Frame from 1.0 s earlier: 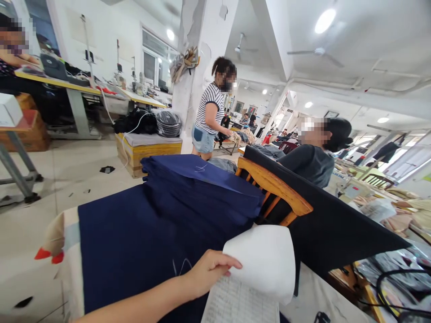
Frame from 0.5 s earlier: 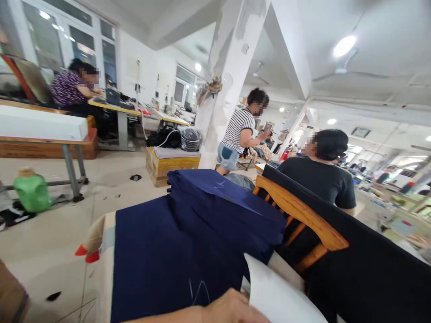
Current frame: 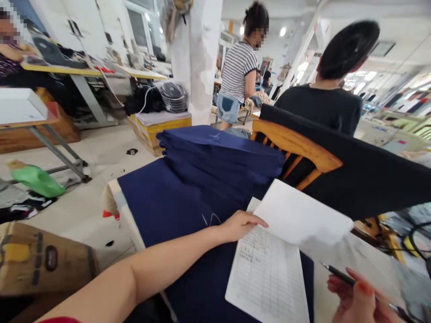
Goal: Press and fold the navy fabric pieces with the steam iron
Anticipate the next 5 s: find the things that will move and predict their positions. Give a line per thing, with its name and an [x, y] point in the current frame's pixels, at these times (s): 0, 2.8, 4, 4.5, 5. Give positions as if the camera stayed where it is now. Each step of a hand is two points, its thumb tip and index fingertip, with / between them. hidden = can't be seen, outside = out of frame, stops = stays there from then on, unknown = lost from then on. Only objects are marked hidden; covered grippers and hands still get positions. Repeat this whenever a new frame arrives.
black pen: [364, 289] [371, 293] [290, 288] stops
right hand: [360, 284]/[353, 277] [337, 266]/[316, 254] [268, 267]/[269, 269] stops

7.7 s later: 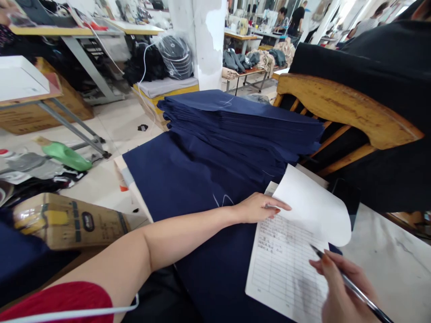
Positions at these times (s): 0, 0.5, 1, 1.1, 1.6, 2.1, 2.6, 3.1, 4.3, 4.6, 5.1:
black pen: [350, 284] [327, 282] [318, 283] [320, 285] [332, 291] [327, 293] [325, 292] [327, 293] [329, 293] stops
left hand: [279, 212]/[292, 209] [280, 212]/[292, 209] [280, 211]/[291, 208] [280, 211]/[291, 208] [280, 211]/[292, 207] [280, 204]/[292, 198] stops
right hand: [323, 259]/[328, 258] [304, 262]/[308, 260] [301, 266]/[303, 265] [300, 266]/[302, 266] [313, 271]/[315, 271] [306, 271]/[309, 274] [300, 266]/[300, 268] [298, 266]/[298, 268] [301, 265]/[301, 267] stops

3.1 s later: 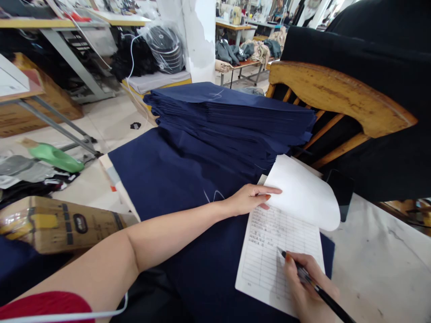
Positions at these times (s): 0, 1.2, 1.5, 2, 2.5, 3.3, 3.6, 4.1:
black pen: [317, 286] [319, 286] [319, 287] [321, 287] [306, 283] stops

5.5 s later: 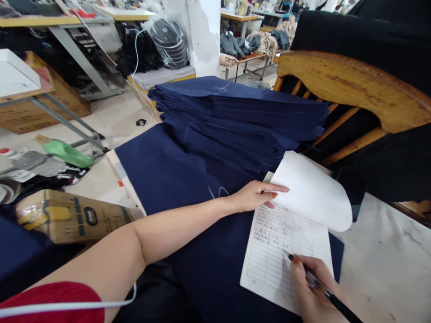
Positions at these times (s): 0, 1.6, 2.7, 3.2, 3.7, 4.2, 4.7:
white lined notebook: [296, 227] [284, 270] [285, 237] [287, 227] [282, 220] [283, 223] [286, 225]
black pen: [321, 287] outside outside [331, 246] [320, 236] [323, 245] [325, 266]
left hand: [278, 196]/[292, 190] [278, 206]/[293, 196] [302, 174]/[318, 161] [299, 175]/[315, 161] [294, 176]/[307, 167] [293, 181]/[305, 171] [293, 181]/[305, 173]
right hand: [294, 260]/[295, 263] outside outside/[339, 310] [304, 224]/[305, 220] [298, 216]/[298, 213] [298, 225]/[297, 222] [297, 240]/[296, 237]

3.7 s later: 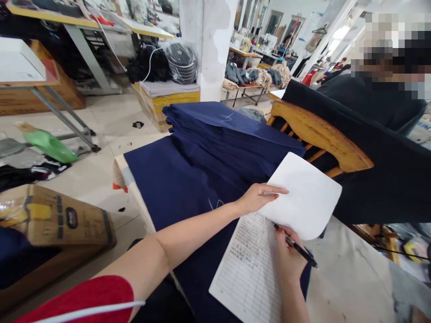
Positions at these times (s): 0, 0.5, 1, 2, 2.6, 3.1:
black pen: [296, 247] [298, 254] [298, 271] [299, 312] outside outside
right hand: [281, 230]/[281, 228] [281, 237]/[280, 235] [279, 249]/[279, 248] [275, 281]/[275, 278] [270, 303]/[272, 296] outside/[270, 317]

